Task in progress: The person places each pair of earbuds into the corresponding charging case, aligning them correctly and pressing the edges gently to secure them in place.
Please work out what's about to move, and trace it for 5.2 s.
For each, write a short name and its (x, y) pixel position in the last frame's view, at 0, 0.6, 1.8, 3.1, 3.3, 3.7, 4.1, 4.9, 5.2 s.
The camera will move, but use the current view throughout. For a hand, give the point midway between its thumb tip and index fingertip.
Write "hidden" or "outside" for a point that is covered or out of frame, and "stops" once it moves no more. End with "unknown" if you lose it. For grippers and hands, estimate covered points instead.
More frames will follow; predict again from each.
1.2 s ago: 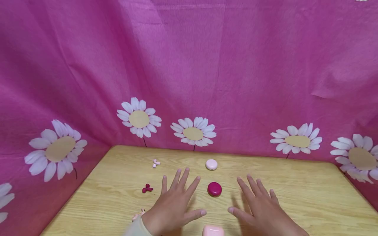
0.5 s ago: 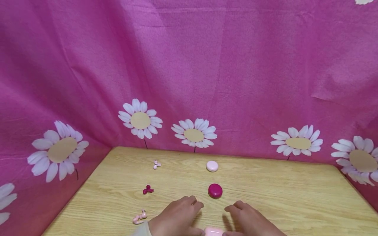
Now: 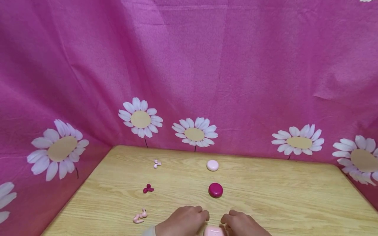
peach-pink rectangular charging case: (214, 232) (215, 232) (215, 232) (218, 215) (219, 209) (219, 202) (218, 197) (219, 194) (220, 193)
left hand: (208, 225) (211, 229) (212, 230) (217, 210) (218, 205) (217, 198) (216, 193) (213, 188) (214, 192)
right hand: (225, 225) (222, 231) (220, 233) (223, 212) (223, 205) (222, 198) (224, 193) (228, 189) (228, 193)

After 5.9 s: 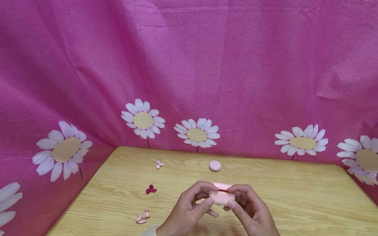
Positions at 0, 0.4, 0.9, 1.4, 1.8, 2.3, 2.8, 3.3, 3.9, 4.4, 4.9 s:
left hand: (217, 192) (217, 189) (216, 187) (216, 187) (214, 184) (213, 183) (213, 183) (201, 184) (176, 187) (157, 194) (147, 205)

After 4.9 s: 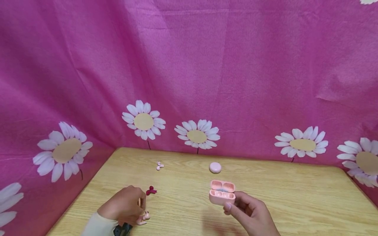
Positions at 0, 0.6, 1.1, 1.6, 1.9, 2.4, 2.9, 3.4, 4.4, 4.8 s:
peach-pink earbud: (141, 222) (141, 223) (142, 223) (141, 220) (143, 216) (164, 201) (182, 190) (197, 185) (214, 187) (215, 187)
left hand: (147, 206) (145, 211) (144, 214) (141, 211) (144, 205) (169, 196) (187, 186) (201, 181) (218, 184) (218, 184)

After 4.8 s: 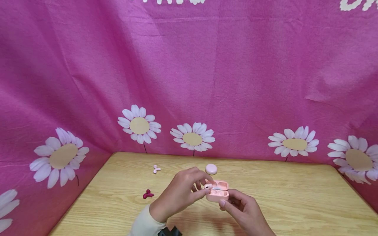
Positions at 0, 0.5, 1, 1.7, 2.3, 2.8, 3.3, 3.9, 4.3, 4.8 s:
peach-pink earbud: (209, 186) (210, 187) (211, 188) (213, 190) (212, 189) (212, 189) (212, 189) (212, 189) (214, 189) (217, 185)
left hand: (213, 184) (211, 185) (214, 185) (214, 185) (209, 183) (189, 183) (169, 192) (151, 208) (149, 212) (150, 215)

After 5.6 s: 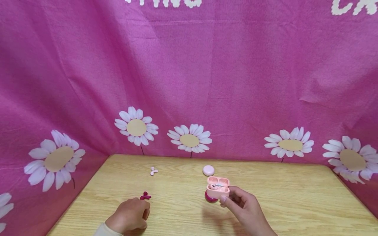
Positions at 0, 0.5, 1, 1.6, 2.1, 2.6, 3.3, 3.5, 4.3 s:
peach-pink rectangular charging case: (218, 189) (218, 189) (218, 189) (217, 189) (217, 189) (212, 186) (208, 182) (209, 183) (215, 183)
peach-pink earbud: (213, 187) (213, 186) (213, 186) (213, 187) (212, 186) (207, 183) (203, 180) (204, 181) hidden
peach-pink earbud: hidden hidden (150, 208) (164, 193) (172, 184) (181, 173) (198, 167) (207, 170) (215, 178)
left hand: (146, 217) (148, 214) (154, 208) (168, 191) (177, 182) (187, 171) (204, 164) (209, 166) (217, 174)
right hand: (222, 192) (222, 192) (222, 192) (221, 193) (221, 193) (216, 188) (211, 185) stops

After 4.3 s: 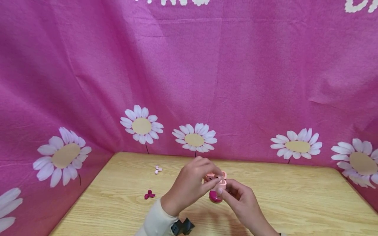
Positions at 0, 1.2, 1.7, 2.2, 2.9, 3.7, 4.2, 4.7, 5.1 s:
left hand: (222, 175) (223, 179) (222, 180) (220, 172) (212, 168) (212, 172) stops
right hand: (218, 185) (219, 186) (219, 186) (221, 182) (223, 181) (225, 175) stops

